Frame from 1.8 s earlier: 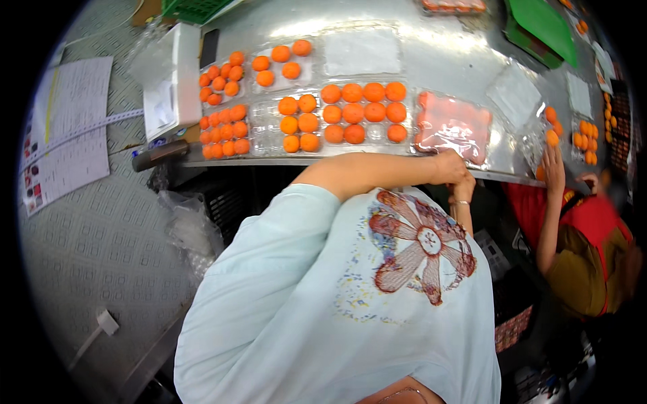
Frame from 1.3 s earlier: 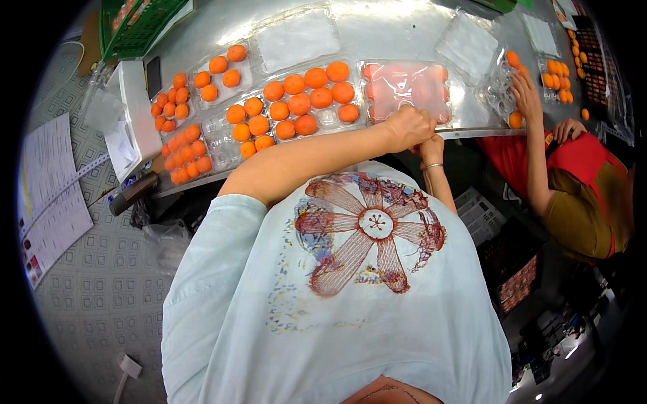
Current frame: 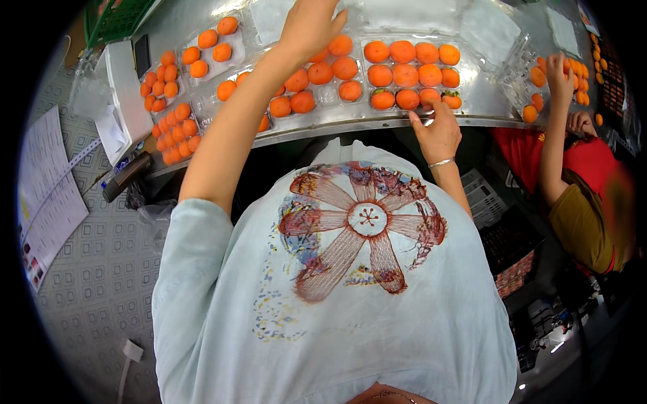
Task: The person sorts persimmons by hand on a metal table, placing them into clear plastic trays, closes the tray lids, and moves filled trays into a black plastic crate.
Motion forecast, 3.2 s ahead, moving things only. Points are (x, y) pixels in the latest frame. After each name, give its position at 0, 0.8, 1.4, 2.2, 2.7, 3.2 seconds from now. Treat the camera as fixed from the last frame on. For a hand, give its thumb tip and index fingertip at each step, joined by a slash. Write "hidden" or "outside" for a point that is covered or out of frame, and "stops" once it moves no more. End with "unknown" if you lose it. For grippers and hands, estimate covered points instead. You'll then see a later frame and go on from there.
orange persimmon: (407, 99) (407, 99) (437, 8) (423, 4) (422, 37) (363, 88)
orange persimmon: (377, 52) (377, 52) (379, 52) (376, 3) outside outside
left hand: (342, 11)/outside (369, 99)/(380, 77) (371, 60)/(383, 41) (377, 12)/outside (366, 16)/outside (364, 84)/(385, 55)
right hand: (411, 117)/(425, 103) (409, 104)/(425, 85) (436, 18)/outside (420, 11)/outside (415, 55)/(423, 20) (365, 110)/(376, 59)

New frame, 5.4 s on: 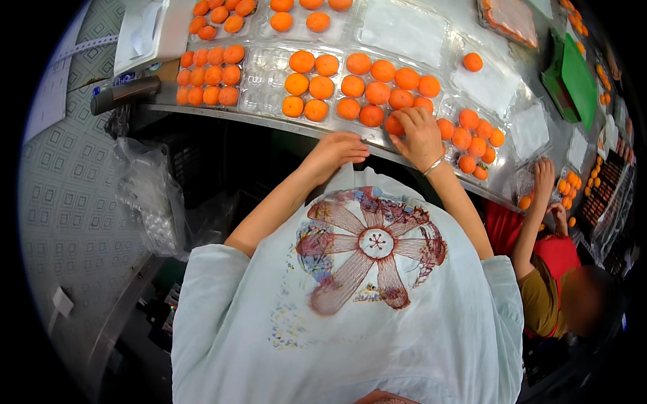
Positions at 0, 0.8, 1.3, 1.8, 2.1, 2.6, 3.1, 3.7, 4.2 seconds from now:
clear plastic clamshell tray: (473, 125) (473, 125) (473, 125) (473, 125) (473, 125) (473, 125) (473, 125) (456, 120) (404, 96)
clear plastic clamshell tray: (390, 81) (391, 84) (390, 98) (385, 78) outside outside outside stops
orange persimmon: (472, 62) (472, 62) (472, 62) (472, 62) (472, 62) (472, 62) (472, 62) (454, 54) (390, 28)
yellowish orange persimmon: (496, 137) (496, 137) (496, 137) (496, 137) (496, 137) (496, 137) (496, 137) (485, 130) (437, 103)
orange persimmon: (477, 146) (477, 146) (477, 146) (477, 146) (477, 146) (477, 146) (477, 146) (464, 141) (413, 117)
orange persimmon: (461, 138) (461, 138) (461, 138) (461, 138) (461, 138) (461, 138) (461, 138) (445, 134) (391, 111)
orange persimmon: (468, 119) (468, 119) (468, 119) (468, 119) (468, 119) (468, 119) (468, 119) (452, 114) (397, 89)
orange persimmon: (444, 129) (444, 129) (444, 129) (444, 129) (444, 129) (444, 129) (444, 129) (426, 125) (370, 105)
orange persimmon: (436, 150) (436, 150) (436, 150) (436, 150) (436, 150) (436, 150) (436, 150) (418, 145) (361, 126)
orange persimmon: (483, 129) (483, 129) (483, 129) (483, 129) (483, 129) (483, 129) (483, 129) (468, 122) (418, 96)
left hand: (356, 139)/(362, 139) (372, 131)/(371, 131) (384, 143)/(377, 130) (365, 97)/(361, 94) outside outside (411, 76)/(405, 74) (419, 108)/(412, 113) (363, 96)/(353, 98)
right hand: (398, 133)/(397, 115) (428, 12)/(430, 4) (406, 75)/(407, 61) (410, 68)/(416, 59) outside outside (511, 138)/(511, 135) (488, 146)/(487, 140) (446, 125)/(449, 116)

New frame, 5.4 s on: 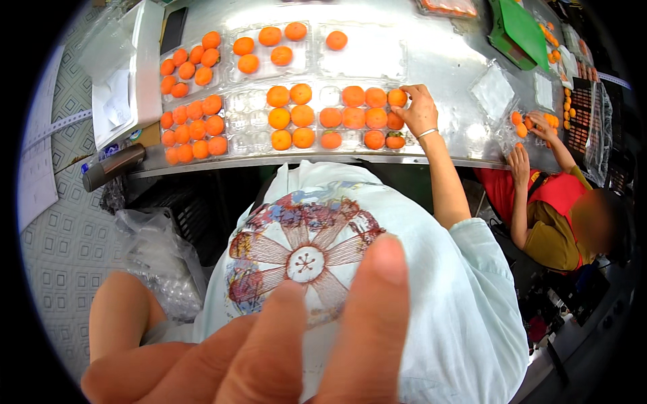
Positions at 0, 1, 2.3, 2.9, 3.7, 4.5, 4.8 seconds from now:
yellowish orange persimmon: (397, 98) (296, 118) (240, 99) stops
orange persimmon: (376, 118) (376, 118) (380, 118) (381, 122) (258, 115) stops
left hand: (314, 379)/(383, 311) (305, 137)/(291, 103) (244, 122)/(238, 95) (297, 136)/(296, 95) (281, 129)/(274, 95) (269, 128)/(264, 106) (270, 130)/(265, 103)
right hand: (400, 108)/(406, 91) (330, 118)/(296, 130) (381, 131)/(392, 110) (408, 124)/(379, 109) (338, 121)/(320, 121) (376, 149)/(381, 139) (359, 130)/(379, 117)

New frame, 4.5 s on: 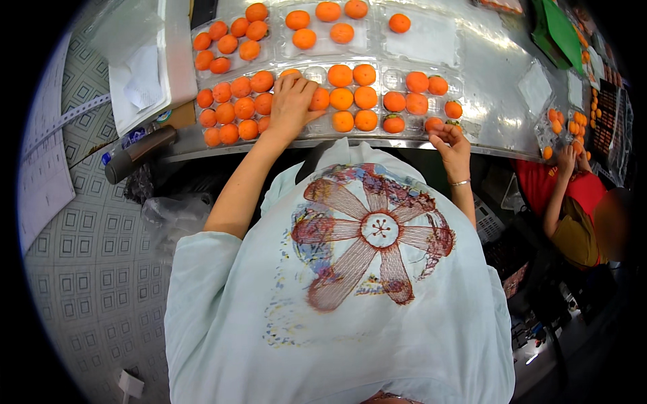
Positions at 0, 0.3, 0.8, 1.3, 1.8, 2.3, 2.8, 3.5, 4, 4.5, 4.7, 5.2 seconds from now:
orange persimmon: (417, 103) (417, 103) (424, 107) (421, 109) (410, 107) (401, 109) (397, 113) (535, 119) hidden hidden hidden hidden
left hand: (320, 110)/(316, 87) (320, 113)/(316, 84) (338, 119)/(327, 86) (417, 123)/(419, 85) (405, 113)/(415, 80) (392, 118)/(405, 81) (377, 121)/(390, 82) (407, 102)/(407, 97) (424, 97)/(420, 85) (397, 105)/(387, 100) (380, 122)/(374, 113) (358, 129)/(354, 116)
right hand: (430, 135)/(434, 125) (414, 114)/(433, 103) (416, 115)/(434, 105) (410, 130)/(439, 99) (399, 127)/(427, 87) (390, 128)/(417, 89) (388, 133)/(404, 86) (542, 120)/(539, 114) (607, 101)/(605, 93) (472, 99)/(474, 84) (440, 105)/(444, 81) (416, 96)/(422, 73)

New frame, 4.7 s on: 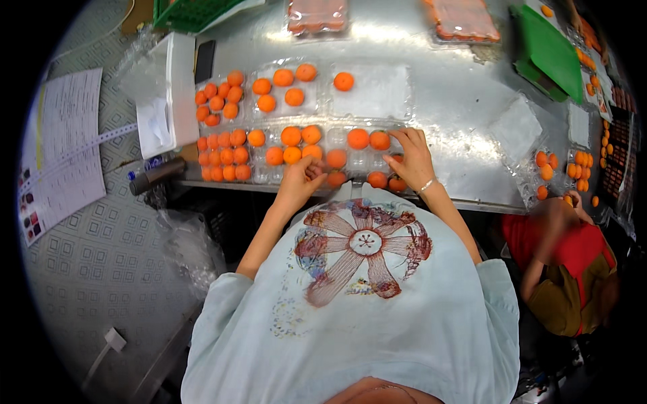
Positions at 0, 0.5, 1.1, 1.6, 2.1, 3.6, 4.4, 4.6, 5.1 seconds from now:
orange persimmon: (358, 138) (362, 137) (269, 175) (251, 177) (256, 162) (331, 167) (367, 157) (365, 157) (360, 157)
left hand: (325, 175)/(321, 167) (302, 181)/(300, 170) (268, 202)/(268, 152) (266, 189)/(253, 157) (265, 168)/(253, 152) (299, 193)/(293, 163) (297, 186)/(296, 173) (321, 172)/(321, 152) (338, 168)/(344, 149)
right hand: (389, 157)/(393, 133) (366, 149)/(369, 126) (305, 159)/(261, 168) (285, 170)/(277, 167) (328, 179)/(322, 178) (327, 177)/(340, 155) (364, 166)/(374, 149) (363, 165)/(373, 150) (362, 174)/(372, 154)

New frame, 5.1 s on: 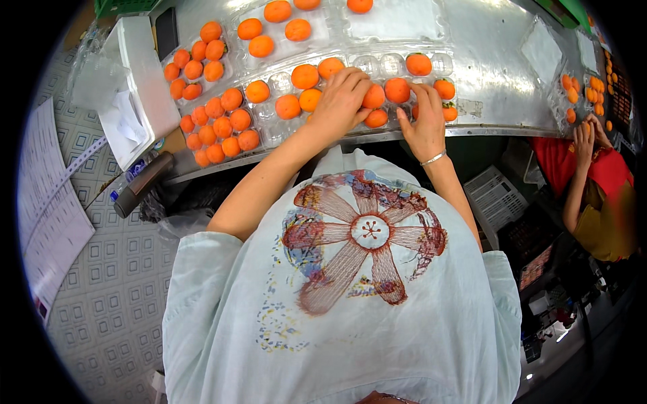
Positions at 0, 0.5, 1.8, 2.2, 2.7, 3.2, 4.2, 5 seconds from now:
orange persimmon: (373, 96) (387, 111) (426, 105) (426, 110) (402, 74) (392, 64) stops
orange persimmon: (376, 117) (376, 117) (379, 117) (375, 115) (352, 95) (358, 102) (368, 95) (357, 67)
orange persimmon: (419, 65) (419, 65) (419, 65) (419, 65) (419, 65) (414, 64) (444, 97) (454, 129)
left hand: (368, 108)/(373, 83) (380, 130)/(388, 81) (379, 129)/(381, 104) (372, 126)/(375, 106) (345, 91)/(358, 84) (357, 111)/(364, 81) (336, 69)/(393, 94) (353, 77)/(366, 57)
right hand: (401, 110)/(411, 84) (385, 130)/(393, 90) (454, 103)/(419, 90) (424, 121)/(430, 97) (400, 87)/(407, 60) (401, 72)/(399, 48) (467, 97)/(436, 76) (466, 148)/(458, 100)

